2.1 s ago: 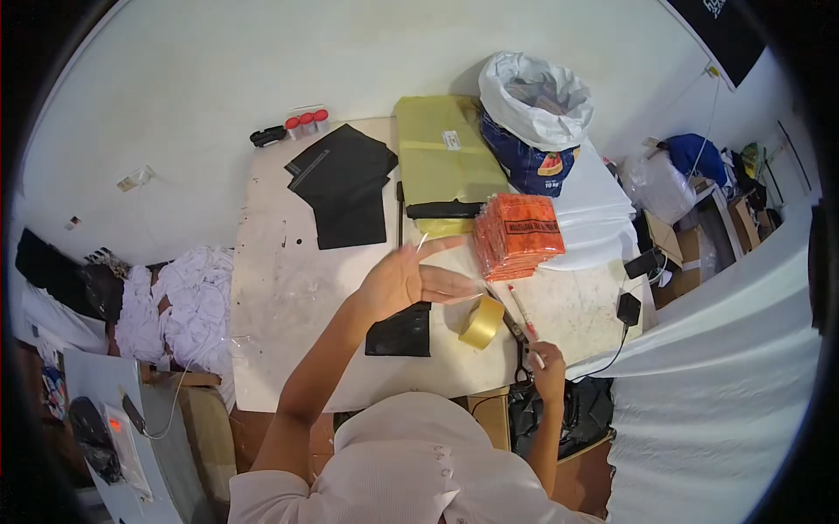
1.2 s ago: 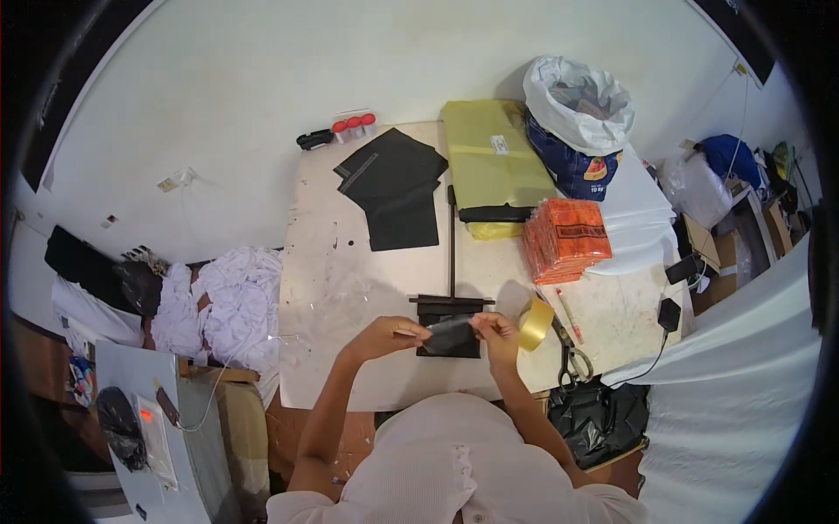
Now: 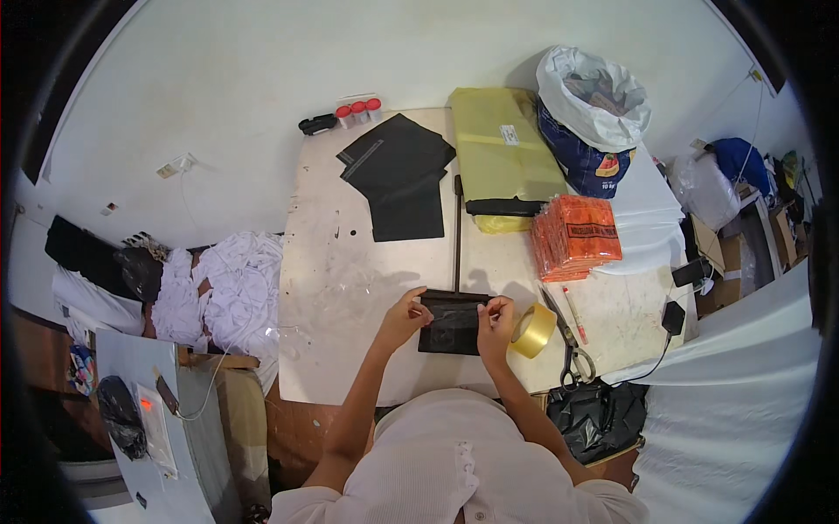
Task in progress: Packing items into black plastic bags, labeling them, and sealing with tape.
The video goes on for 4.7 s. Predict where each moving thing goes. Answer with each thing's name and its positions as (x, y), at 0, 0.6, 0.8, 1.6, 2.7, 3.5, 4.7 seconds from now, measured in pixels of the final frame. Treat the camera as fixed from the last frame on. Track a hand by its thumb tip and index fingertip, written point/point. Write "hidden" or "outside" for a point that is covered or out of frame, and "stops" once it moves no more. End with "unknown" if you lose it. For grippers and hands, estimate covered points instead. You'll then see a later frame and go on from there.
left hand: (430, 316)/(425, 287) (430, 302)/(418, 286) (434, 302)/(421, 285) (428, 308)/(431, 300) (446, 333)/(429, 302) (438, 332)/(417, 304) (426, 318)/(411, 319)
right hand: (482, 305)/(491, 306) (486, 302)/(492, 302) (487, 301)/(494, 301) (488, 315)/(482, 302) (457, 334)/(469, 306) (460, 332)/(491, 305) (452, 269)/(458, 267)

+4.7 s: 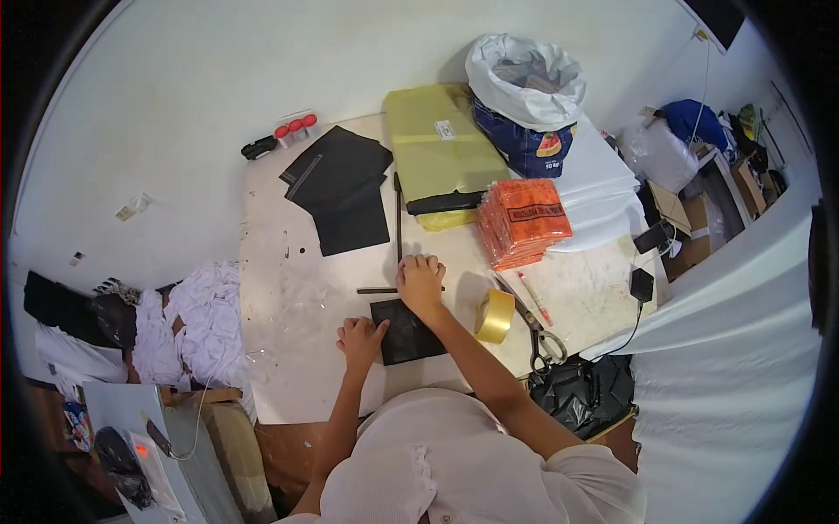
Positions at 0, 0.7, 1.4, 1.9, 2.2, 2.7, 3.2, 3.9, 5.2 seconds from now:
small folded black plastic package: (406, 333) (369, 348) (402, 341) stops
white and red marker pen: (535, 297) (535, 297) (542, 291) (500, 338) (526, 367) (518, 399) (645, 310) (426, 329) (423, 334)
left hand: (385, 324)/(371, 327) (384, 340)/(383, 343) (398, 350)/(393, 331) (463, 369)/(461, 346) (480, 407)/(479, 403) (476, 415)/(458, 437) (365, 398)/(359, 416) (376, 335)/(365, 324) (375, 336)/(365, 326)
right hand: (402, 272)/(407, 268) (563, 289)/(568, 290) (554, 303)/(560, 300) (479, 324)/(466, 348) (497, 356)/(496, 385) (543, 394)/(523, 398) (711, 278)/(680, 307) (415, 327)/(417, 323) (411, 335)/(414, 332)

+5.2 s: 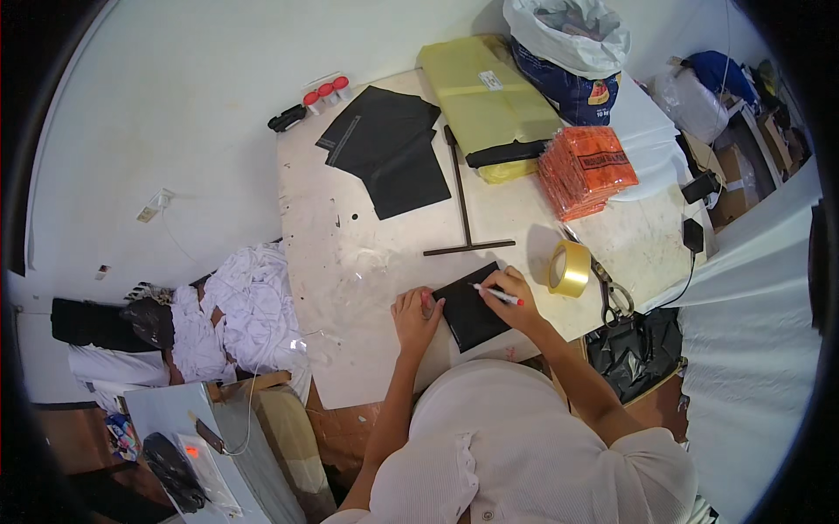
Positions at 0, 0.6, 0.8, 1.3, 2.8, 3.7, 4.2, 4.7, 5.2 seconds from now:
small folded black plastic package: (475, 308) (474, 308) (474, 308) (477, 309) (483, 307) (564, 348) (768, 390) hidden hidden
white and red marker pen: (499, 293) (502, 295) (507, 295) (522, 280) (585, 253) (618, 230) stops
right hand: (483, 296)/(488, 293) (487, 293)/(492, 291) (492, 290)/(498, 290) (502, 280)/(504, 277) (593, 235)/(576, 246) (624, 315)/(599, 303) (772, 418)/(777, 405) (566, 379)/(560, 378) (679, 332)/(679, 329)

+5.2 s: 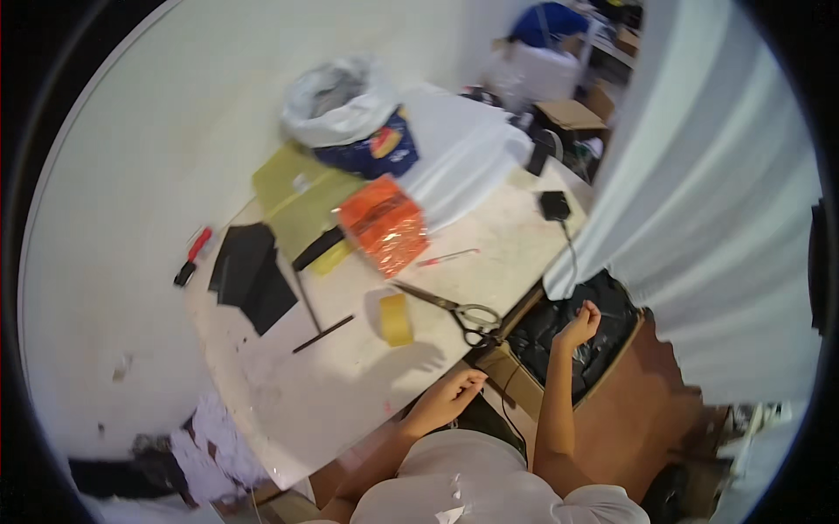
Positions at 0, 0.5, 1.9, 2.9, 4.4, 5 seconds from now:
black plastic mailer bag: (266, 297) (266, 297) (316, 338) (341, 392) (345, 387) (352, 399)
black plastic mailer bag: hidden hidden (304, 336) (331, 388) (251, 314) (251, 314)
dark T-shaped metal tool: (309, 305) (309, 305) (309, 305) (309, 305) (300, 290) (305, 285)
left hand: (478, 385)/(481, 378) (357, 379)/(359, 371) (289, 355)/(292, 347) (309, 398)/(310, 405) (315, 409)/(323, 407) (317, 391)/(317, 385)
right hand: (588, 305)/(587, 302) (308, 303)/(303, 300) (277, 285)/(280, 297) (332, 330)/(335, 332) (333, 337)/(323, 328) (356, 353)/(354, 338)

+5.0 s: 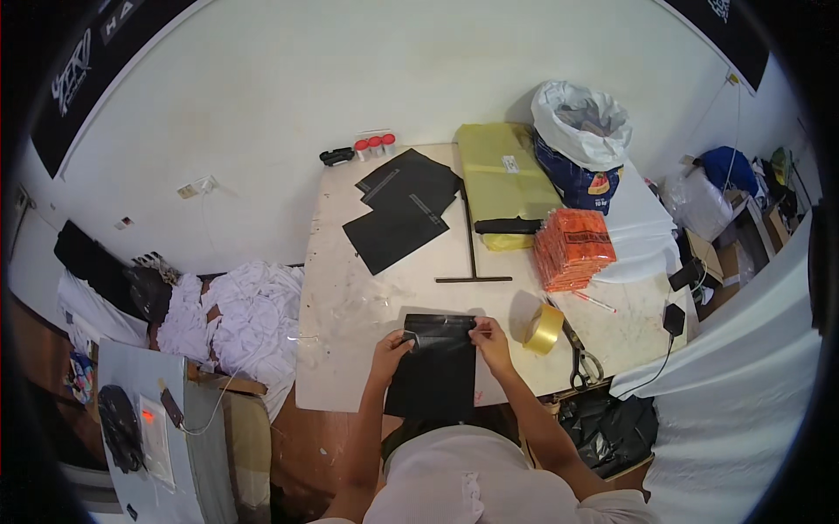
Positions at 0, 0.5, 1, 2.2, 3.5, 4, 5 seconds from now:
black plastic mailer bag: (434, 368) (444, 360) (445, 363) (454, 360) stops
clear adhesive liner strip: hidden hidden hidden (423, 323) (397, 318) stops
left hand: (414, 341)/(416, 335) (414, 341)/(417, 333) (405, 348)/(410, 345) (410, 322)/(414, 325) (392, 318)/(399, 319) (396, 320)/(402, 318) (402, 322)/(407, 325)

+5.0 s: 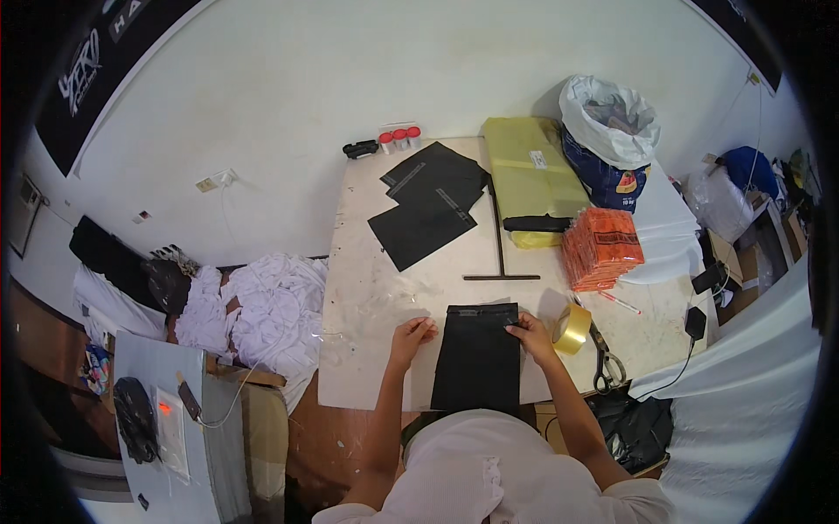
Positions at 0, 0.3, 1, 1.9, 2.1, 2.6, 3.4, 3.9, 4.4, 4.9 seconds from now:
clear adhesive liner strip: (422, 318) (421, 317) (423, 319) (409, 319) (412, 321) (409, 323) (388, 316) hidden hidden hidden
left hand: (426, 320)/(431, 322) (423, 319)/(431, 324) (421, 322)/(431, 322) (409, 319)/(419, 322) (410, 321)/(417, 324) (408, 324)/(416, 332) (398, 328)/(396, 318) (363, 325)/(357, 317) (362, 327)/(356, 319) (355, 325)/(356, 326)

